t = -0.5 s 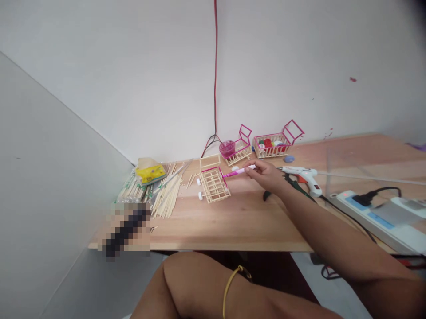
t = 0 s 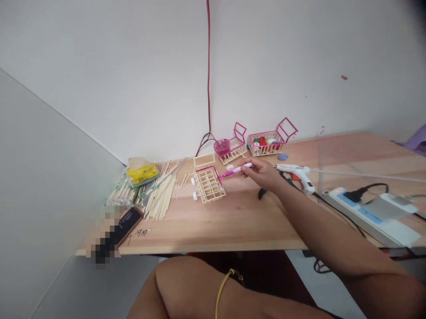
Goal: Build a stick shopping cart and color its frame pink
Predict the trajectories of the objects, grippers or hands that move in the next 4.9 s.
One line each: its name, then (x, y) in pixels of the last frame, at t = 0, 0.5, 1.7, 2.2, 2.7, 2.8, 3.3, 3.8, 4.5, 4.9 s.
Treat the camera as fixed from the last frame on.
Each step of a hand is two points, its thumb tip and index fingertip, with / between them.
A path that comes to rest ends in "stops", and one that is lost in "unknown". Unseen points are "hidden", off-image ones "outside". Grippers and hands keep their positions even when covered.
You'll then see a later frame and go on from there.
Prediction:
pink and white paint brush: (236, 170) (237, 166) (237, 169) (232, 175) (232, 177) (231, 175) (230, 180) (232, 181) (229, 182) (229, 183)
right hand: (239, 168)/(238, 168) (244, 163)/(242, 163) (243, 165)/(241, 165) (236, 173)/(234, 172) (236, 176)/(233, 176) (236, 175)/(233, 174) (235, 178)/(231, 177) (235, 180)/(232, 180) (232, 182)/(228, 182) (232, 182)/(228, 183)

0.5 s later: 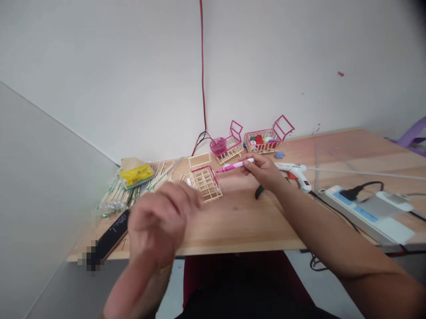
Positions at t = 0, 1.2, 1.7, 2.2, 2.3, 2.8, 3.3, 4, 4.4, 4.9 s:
pink and white paint brush: (236, 166) (236, 169) (230, 175) (230, 178) (229, 175) (229, 180) (230, 182) (227, 183) (227, 183) (225, 177)
right hand: (242, 163)/(241, 163) (241, 165)/(239, 165) (235, 174)/(232, 173) (234, 177)/(232, 176) (234, 175)/(231, 174) (233, 178)/(229, 178) (233, 181)/(230, 180) (230, 183)/(226, 183) (230, 183)/(226, 183) (229, 178)/(224, 178)

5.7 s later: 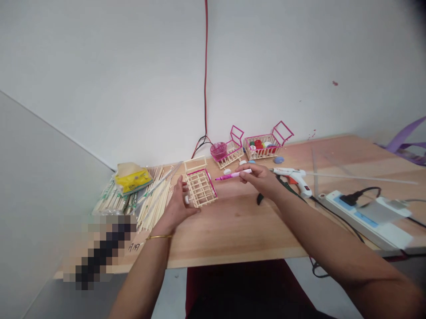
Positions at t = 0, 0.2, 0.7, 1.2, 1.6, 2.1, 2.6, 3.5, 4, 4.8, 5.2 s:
wooden stick shopping cart: (200, 187) (201, 187) (200, 186) (198, 182) (192, 182) (189, 182) stops
pink and white paint brush: (233, 175) (232, 171) (232, 174) (231, 175) (231, 172) (221, 166) (215, 175) (212, 174) (216, 166) stops
left hand: (199, 209)/(181, 175) (196, 206)/(184, 177) (191, 197)/(183, 175) (191, 195)/(185, 175) (198, 198)/(193, 177) (195, 198)/(192, 180) stops
right hand: (239, 174)/(236, 172) (240, 171)/(237, 169) (240, 172)/(237, 170) (239, 173)/(236, 172) (240, 171)/(237, 170) (229, 166)/(227, 163) (223, 175)/(220, 173) (220, 176)/(216, 172) (222, 168)/(220, 166) stops

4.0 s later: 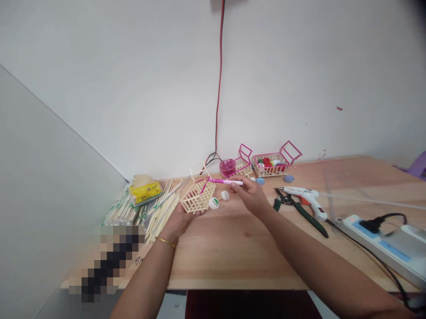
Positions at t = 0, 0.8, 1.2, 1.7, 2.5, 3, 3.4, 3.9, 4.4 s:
pink and white paint brush: (226, 182) (225, 183) (227, 182) (227, 182) (227, 180) (227, 181) (225, 185) (222, 191) (221, 194)
right hand: (231, 184)/(229, 181) (232, 185)/(229, 182) (233, 184)/(230, 181) (233, 183)/(230, 180) (233, 182)/(231, 180) (234, 181)/(231, 179) (232, 186)/(229, 183) (229, 194)/(224, 190) (229, 195)/(224, 192)

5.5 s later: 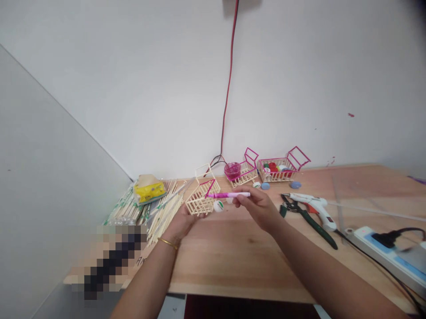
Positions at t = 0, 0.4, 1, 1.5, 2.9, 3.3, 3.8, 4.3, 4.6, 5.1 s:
wooden stick shopping cart: (202, 198) (201, 193) (213, 203) (226, 215) (221, 217) (210, 209) stops
pink and white paint brush: (229, 195) (230, 181) (230, 182) (231, 181) (222, 190) (246, 167) (234, 165) (243, 160) (247, 185) (244, 186)
left hand: (206, 215)/(204, 195) (206, 211)/(201, 196) (220, 222)/(210, 196) (208, 227)/(213, 211) (204, 217)/(213, 207) (195, 209)/(204, 201) (195, 206)/(201, 196) stops
right hand: (238, 195)/(232, 191) (241, 188)/(236, 182) (231, 195)/(232, 183) (237, 187)/(235, 181) (231, 191)/(225, 189) (250, 167)/(245, 165) (232, 165)/(233, 169) (245, 155)/(243, 160) (261, 174)/(255, 180) (256, 180)/(251, 184)

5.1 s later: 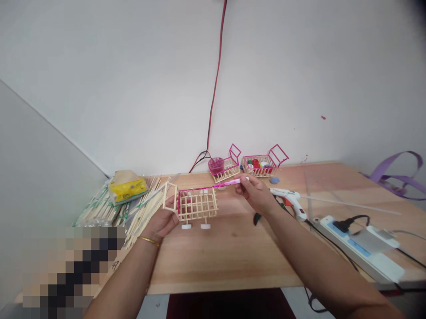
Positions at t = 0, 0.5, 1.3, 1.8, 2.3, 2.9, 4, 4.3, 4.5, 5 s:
pink and white paint brush: (230, 183) (230, 184) (234, 192) (234, 188) (233, 189) (233, 200) (234, 200) (236, 192) (235, 190) (236, 188)
right hand: (241, 177)/(236, 180) (242, 179)/(236, 181) (243, 184)/(236, 185) (243, 184)/(236, 184) (242, 187)/(235, 186) (239, 195)/(234, 198) (240, 197)/(234, 199) (245, 191)/(236, 190) (244, 188)/(236, 186) (244, 188)/(235, 186)

